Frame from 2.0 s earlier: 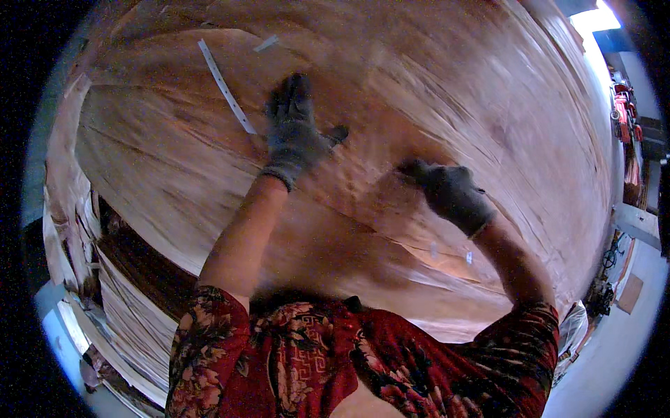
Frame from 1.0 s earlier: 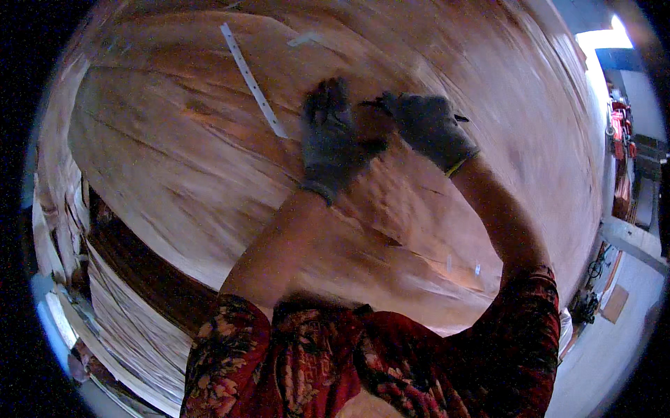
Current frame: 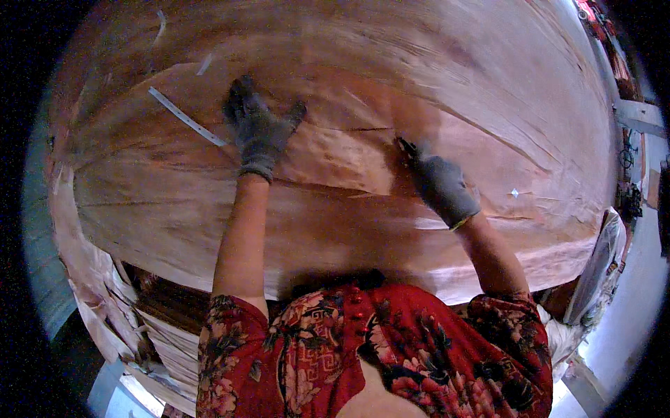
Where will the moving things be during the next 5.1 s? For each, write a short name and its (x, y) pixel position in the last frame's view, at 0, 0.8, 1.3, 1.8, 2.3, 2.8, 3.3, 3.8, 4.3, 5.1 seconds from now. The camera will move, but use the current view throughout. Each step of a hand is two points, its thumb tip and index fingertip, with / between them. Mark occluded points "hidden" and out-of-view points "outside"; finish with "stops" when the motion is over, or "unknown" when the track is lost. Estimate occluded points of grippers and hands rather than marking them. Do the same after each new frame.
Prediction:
black utility knife: (406, 150) (469, 133) (508, 202) (560, 178) (541, 176) (545, 208) stops
long veneer offcut with holes: (382, 159) (399, 132) (434, 188) (530, 146) (531, 136) (518, 136) stops
long white perforated tape strip: (185, 118) (185, 118) (185, 118) (185, 118) (185, 118) (185, 118) (182, 118) (172, 102) (309, 135) (305, 111)
left hand: (303, 106)/(248, 77) (331, 112)/(322, 110) (391, 137)/(381, 128) (413, 311)/(435, 295) (235, 185)/(223, 159) (183, 113)/(161, 98) (174, 117)/(155, 104) (180, 116)/(166, 103) (182, 127)/(158, 107) (281, 102)/(267, 56)
right hand: (408, 161)/(416, 152) (459, 131)/(465, 129) (512, 205)/(511, 201) (552, 176)/(554, 177) (525, 171)/(530, 163) (218, 84)/(222, 77) (181, 97)/(189, 99) (188, 51)/(192, 49) (352, 141)/(350, 136) (320, 121)/(316, 113)

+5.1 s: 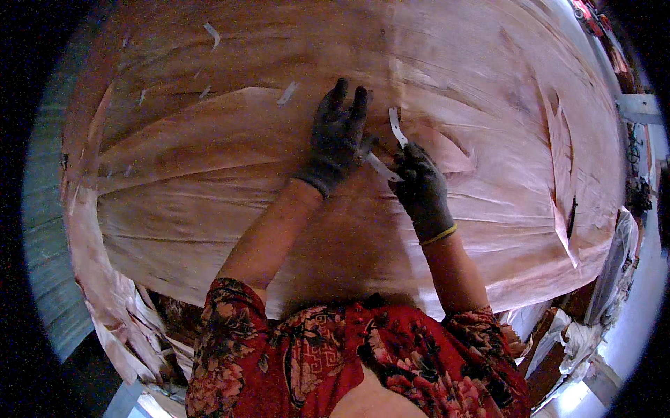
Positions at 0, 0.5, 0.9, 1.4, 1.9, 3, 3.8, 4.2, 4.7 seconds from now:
long white perforated tape strip: (401, 146) (395, 155) (391, 182) (421, 196) (462, 190) (457, 186) (443, 210) (453, 181) (374, 220)
left hand: (370, 134)/(371, 91) (371, 131)/(385, 101) (371, 134)/(386, 103) (384, 151)/(385, 101) (420, 164)/(445, 133) (446, 167)/(451, 148) (457, 193)/(462, 147) (412, 137)/(399, 97) (406, 200)/(429, 191)
right hand: (409, 155)/(403, 147) (391, 171)/(388, 163) (392, 187)/(384, 193) (419, 191)/(417, 198) (467, 167)/(456, 170) (451, 180)/(447, 195) (444, 219)/(437, 217) (454, 193)/(448, 182) (377, 245)/(382, 200)

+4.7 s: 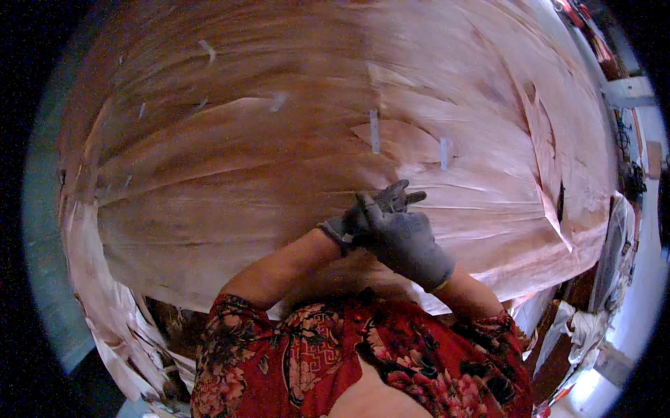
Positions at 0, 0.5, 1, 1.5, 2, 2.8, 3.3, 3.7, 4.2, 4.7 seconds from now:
long white perforated tape strip: (361, 209) (212, 179) (231, 180) (225, 172) (370, 161) (394, 179) (454, 221) (491, 237) (478, 239) (504, 289)
short curled white tape scrap: (208, 50) (208, 50) (203, 45) outside (551, 260) (517, 336) (519, 334) (543, 317) (567, 298) (593, 268)
left hand: (392, 191)/(414, 183) (218, 142)/(184, 131) (240, 142)/(207, 125) (228, 142)/(208, 128) (408, 159)/(412, 116) (417, 173)/(424, 145) (476, 211)/(480, 186) (502, 226)/(511, 206) (487, 221)/(496, 202) (506, 265)/(511, 254)
right hand: (367, 236)/(368, 191) (320, 127)/(312, 108) (213, 64)/(210, 61) outside (548, 268)/(551, 256) (519, 337)/(520, 334) (522, 334)/(521, 332) (543, 317)/(542, 315) (565, 302)/(565, 300) (595, 267)/(594, 264)

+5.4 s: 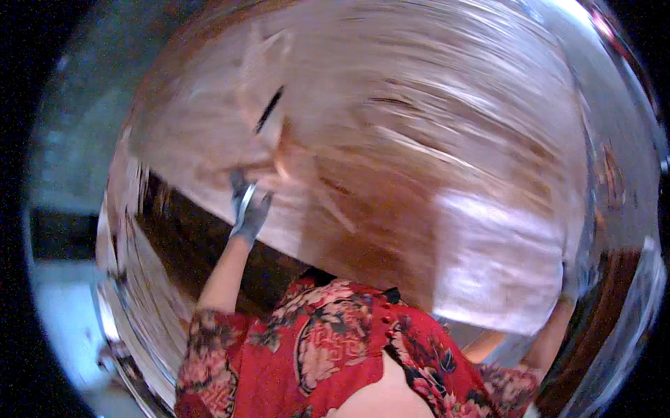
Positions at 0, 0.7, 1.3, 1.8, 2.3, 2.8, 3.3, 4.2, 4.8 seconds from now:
black utility knife: (269, 110) (304, 105) (428, 184) (422, 201) (444, 176) (510, 144) (491, 112) (388, 102) (429, 137)
long veneer offcut with holes: (264, 99) (308, 120) (355, 144) (361, 156) (372, 163) (407, 138) (396, 120) (384, 142) (384, 142)
long white perforated tape strip: (244, 207) (292, 133) (371, 214) (322, 171) (314, 209) (379, 222) (338, 118) (360, 141) (346, 135)
left hand: (271, 197)/(248, 174) (298, 121)/(293, 100) (408, 212)/(395, 170) (346, 161)/(360, 135) (342, 181)/(324, 152) (404, 192)/(405, 187) (362, 102)/(355, 76) (375, 119)/(362, 93) (388, 130)/(342, 95)
right hand: (565, 251)/(577, 247) (505, 244)/(513, 232) (426, 192)/(420, 186) (414, 224)/(424, 204) (443, 201)/(444, 196) (510, 160)/(516, 163) (499, 124)/(503, 124) (397, 115)/(405, 112) (440, 148)/(446, 147)

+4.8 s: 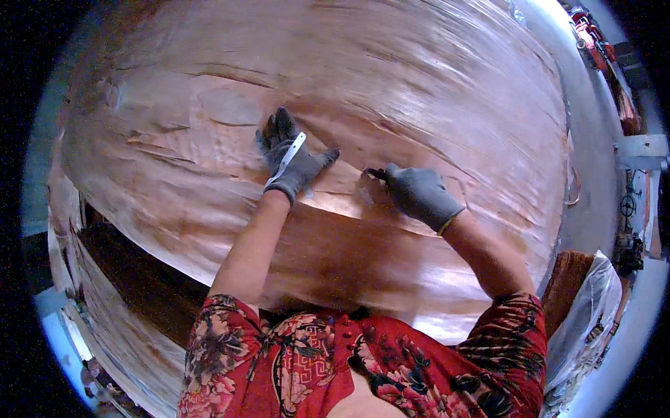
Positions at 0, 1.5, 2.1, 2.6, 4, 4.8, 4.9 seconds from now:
black utility knife: (380, 175) (379, 135) (463, 199) (478, 172) (382, 141) stops
long veneer offcut with holes: (333, 167) (333, 167) (333, 167) (333, 167) (304, 165) (282, 178) (282, 175)
long white perforated tape strip: (288, 158) (293, 165) (288, 161) (302, 157) (197, 179) (327, 198) (330, 198)
left hand: (335, 153)/(285, 110) (338, 154)/(285, 112) (336, 151)/(288, 111) (343, 148)/(294, 111) (224, 136)/(222, 130) (366, 192)/(365, 154) (365, 191)/(365, 155)
right hand: (390, 181)/(396, 179) (392, 141)/(392, 136) (473, 212)/(472, 203) (475, 184)/(479, 176) (378, 160)/(388, 151) (381, 158)/(384, 139) (380, 155)/(379, 132)

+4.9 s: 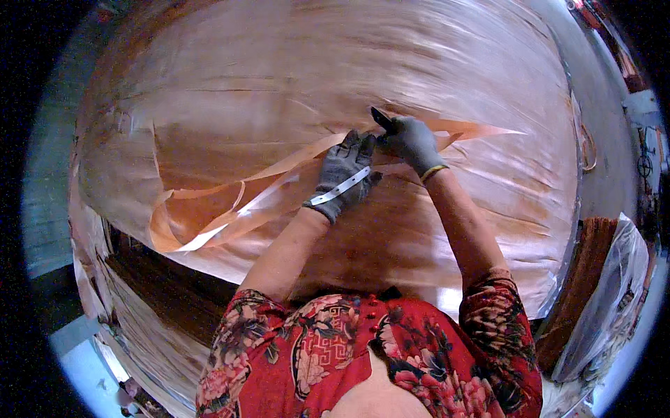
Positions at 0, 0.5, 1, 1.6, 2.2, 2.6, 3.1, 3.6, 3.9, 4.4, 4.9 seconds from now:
black utility knife: (382, 119) (445, 136) (432, 130) (422, 112) (608, 199) (541, 203) (364, 44) (531, 48) (483, 81) (519, 98) (388, 114)
long veneer offcut with holes: (291, 173) (296, 170) (293, 170) (293, 170) (351, 107) (372, 152) (306, 167) (496, 71) (458, 56) (508, 56) (484, 54)
left hand: (374, 176)/(368, 141) (375, 176)/(367, 144) (375, 176)/(366, 143) (373, 176)/(366, 143) (374, 178)/(370, 154) (368, 163)/(366, 146) (343, 139)/(353, 125) (376, 172)/(363, 139) (378, 179)/(364, 140) stops
right hand: (383, 138)/(378, 116) (449, 152)/(451, 138) (434, 151)/(435, 137) (415, 131)/(417, 110) (592, 200)/(600, 195) (529, 226)/(538, 197) (367, 54)/(369, 46) (509, 44)/(528, 48) (479, 77)/(475, 76) (493, 98)/(493, 89) (395, 130)/(393, 113)

